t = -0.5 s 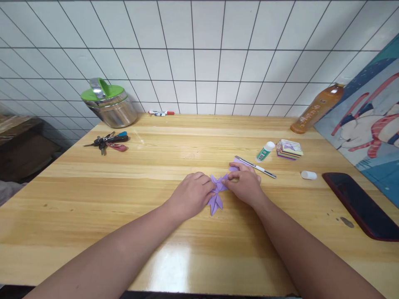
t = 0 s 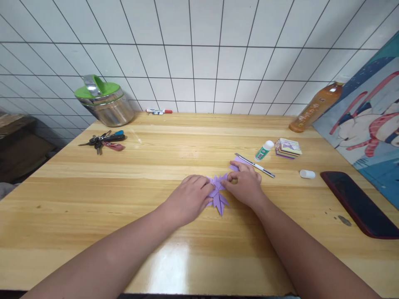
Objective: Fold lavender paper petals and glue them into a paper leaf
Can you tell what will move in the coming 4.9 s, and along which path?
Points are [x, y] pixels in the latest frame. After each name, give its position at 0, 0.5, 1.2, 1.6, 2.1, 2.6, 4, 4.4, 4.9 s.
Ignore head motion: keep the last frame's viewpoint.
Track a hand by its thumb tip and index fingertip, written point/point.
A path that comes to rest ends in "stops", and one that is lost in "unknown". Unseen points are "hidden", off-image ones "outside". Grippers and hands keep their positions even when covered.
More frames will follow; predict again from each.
left hand: [212, 199]/[215, 191] [213, 199]/[216, 190] [213, 199]/[217, 190] [213, 200]/[216, 189] [212, 199]/[214, 189] [213, 200]/[220, 188] [213, 199]/[220, 192] [213, 199]/[220, 191] [213, 199]/[222, 189]
right hand: [222, 180]/[228, 186] [220, 179]/[226, 183] [219, 179]/[225, 182] [219, 180]/[225, 182] [220, 181]/[225, 183] [219, 182]/[225, 183] [217, 179]/[226, 183] [217, 174]/[228, 181] [224, 174]/[225, 176]

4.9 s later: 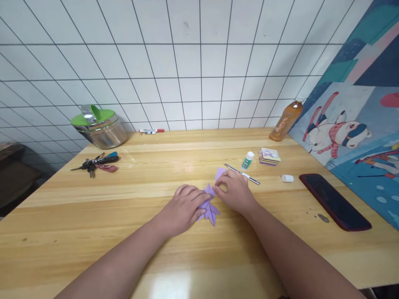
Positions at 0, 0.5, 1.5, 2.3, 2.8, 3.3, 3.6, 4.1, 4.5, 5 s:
lavender folded paper leaf: [209, 204] [208, 204] [202, 188] [202, 189] [199, 189] [201, 193] [199, 194] [203, 193] [196, 188] [203, 189]
left hand: [205, 211]/[214, 200] [203, 212]/[214, 203] [202, 197]/[199, 182] [200, 192]/[196, 182] [198, 190]/[192, 187] [198, 194]/[195, 186] [197, 198]/[194, 180] [198, 197]/[192, 173] [192, 188]/[190, 174] [188, 184]/[190, 171]
right hand: [215, 186]/[216, 187] [216, 190]/[216, 192] [211, 187]/[217, 178] [208, 187]/[211, 191] [215, 183]/[216, 184] [215, 192]/[207, 176] [207, 199]/[197, 184] [204, 210]/[190, 200] [214, 206]/[200, 194] [209, 187]/[212, 186]

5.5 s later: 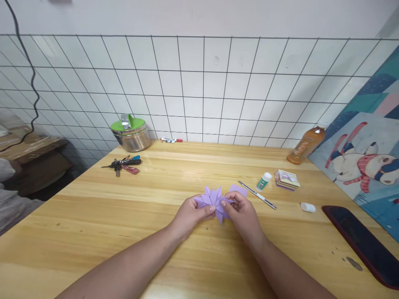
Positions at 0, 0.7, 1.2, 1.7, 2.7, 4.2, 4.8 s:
lavender folded paper leaf: [214, 202] [202, 203] [208, 219] [211, 224] [211, 222] [213, 201] [215, 210]
left hand: [216, 207]/[218, 202] [205, 203]/[206, 200] [198, 223]/[200, 228] [203, 225]/[205, 234] [202, 222]/[204, 229] [212, 200]/[209, 193] [208, 207]/[212, 205]
right hand: [221, 201]/[225, 200] [235, 205]/[232, 193] [237, 203]/[235, 190] [228, 239]/[217, 208] [231, 253]/[218, 229] [218, 207]/[219, 208] [229, 207]/[225, 208]

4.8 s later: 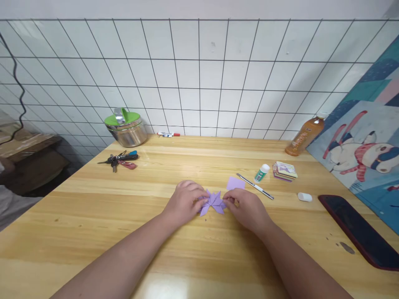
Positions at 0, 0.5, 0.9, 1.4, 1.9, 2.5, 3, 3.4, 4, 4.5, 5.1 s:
lavender folded paper leaf: [213, 202] [218, 204] [218, 203] [218, 203] [209, 195] [207, 178] stops
lavender paper square: [236, 184] [236, 184] [236, 184] [236, 184] [236, 187] [223, 191] [210, 196] [213, 200] [216, 195] stops
left hand: [206, 199]/[210, 197] [216, 227]/[221, 199] [217, 227]/[223, 202] [217, 225]/[223, 201] [210, 210]/[205, 209] [208, 198]/[205, 184] [209, 194]/[215, 191] [211, 196]/[214, 196] [212, 200]/[217, 193] [216, 200]/[213, 201] [215, 199]/[213, 201]
right hand: [227, 198]/[223, 200] [222, 207]/[220, 204] [231, 197]/[225, 194] [234, 196]/[225, 190] [238, 196]/[238, 193] [231, 194]/[225, 192] [224, 208]/[211, 200] [226, 204]/[215, 203] [220, 194]/[221, 198] [219, 195]/[219, 187] [220, 194]/[218, 196]

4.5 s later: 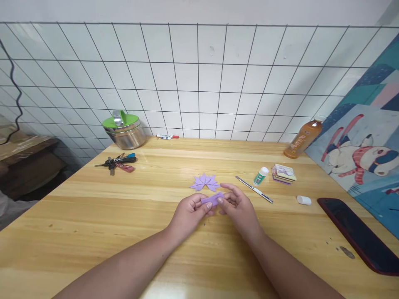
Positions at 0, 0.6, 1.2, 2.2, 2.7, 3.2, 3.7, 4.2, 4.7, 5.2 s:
lavender paper square: [213, 200] [212, 200] [212, 200] [216, 198] [214, 200] [214, 205] [209, 212] [203, 206] [206, 204] [213, 197]
left hand: [215, 204]/[212, 205] [213, 203]/[212, 205] [214, 203]/[214, 207] [211, 201]/[211, 210] [211, 204]/[212, 204] [213, 207]/[210, 216] [214, 206]/[214, 206] [207, 194]/[207, 197] [205, 193]/[206, 196] [212, 202]/[210, 205]
right hand: [218, 199]/[218, 191] [219, 198]/[217, 200] [218, 197]/[218, 201] [213, 202]/[213, 202] [218, 204]/[224, 210] [221, 202]/[221, 208] [215, 208]/[216, 215] [210, 210]/[211, 216] [212, 206]/[210, 206] [237, 191]/[237, 192]

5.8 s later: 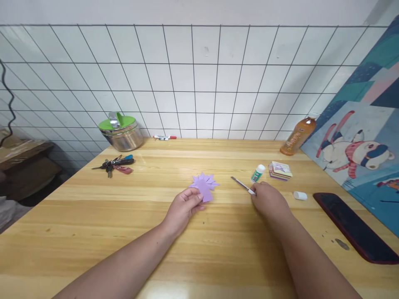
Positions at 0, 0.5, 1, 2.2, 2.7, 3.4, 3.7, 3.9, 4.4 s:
lavender paper square: [203, 191] [194, 185] [192, 184] [191, 183] [195, 185] [192, 186] stops
slim silver utility knife: [249, 190] [221, 199] [218, 198] [218, 199] [220, 197] [218, 197] [223, 190] [221, 195] [220, 196]
left hand: [203, 195]/[201, 194] [196, 188]/[195, 187] [194, 188]/[194, 185] [193, 187]/[193, 186] [199, 190]/[198, 184] [201, 190]/[200, 187] [199, 188]/[198, 185] stops
right hand: [255, 193]/[253, 195] [225, 201]/[225, 205] [223, 201]/[227, 209] [222, 201]/[224, 208] [222, 198]/[224, 207] [221, 199]/[222, 207] [226, 194]/[228, 204] [226, 197]/[227, 206] [226, 198]/[228, 207]

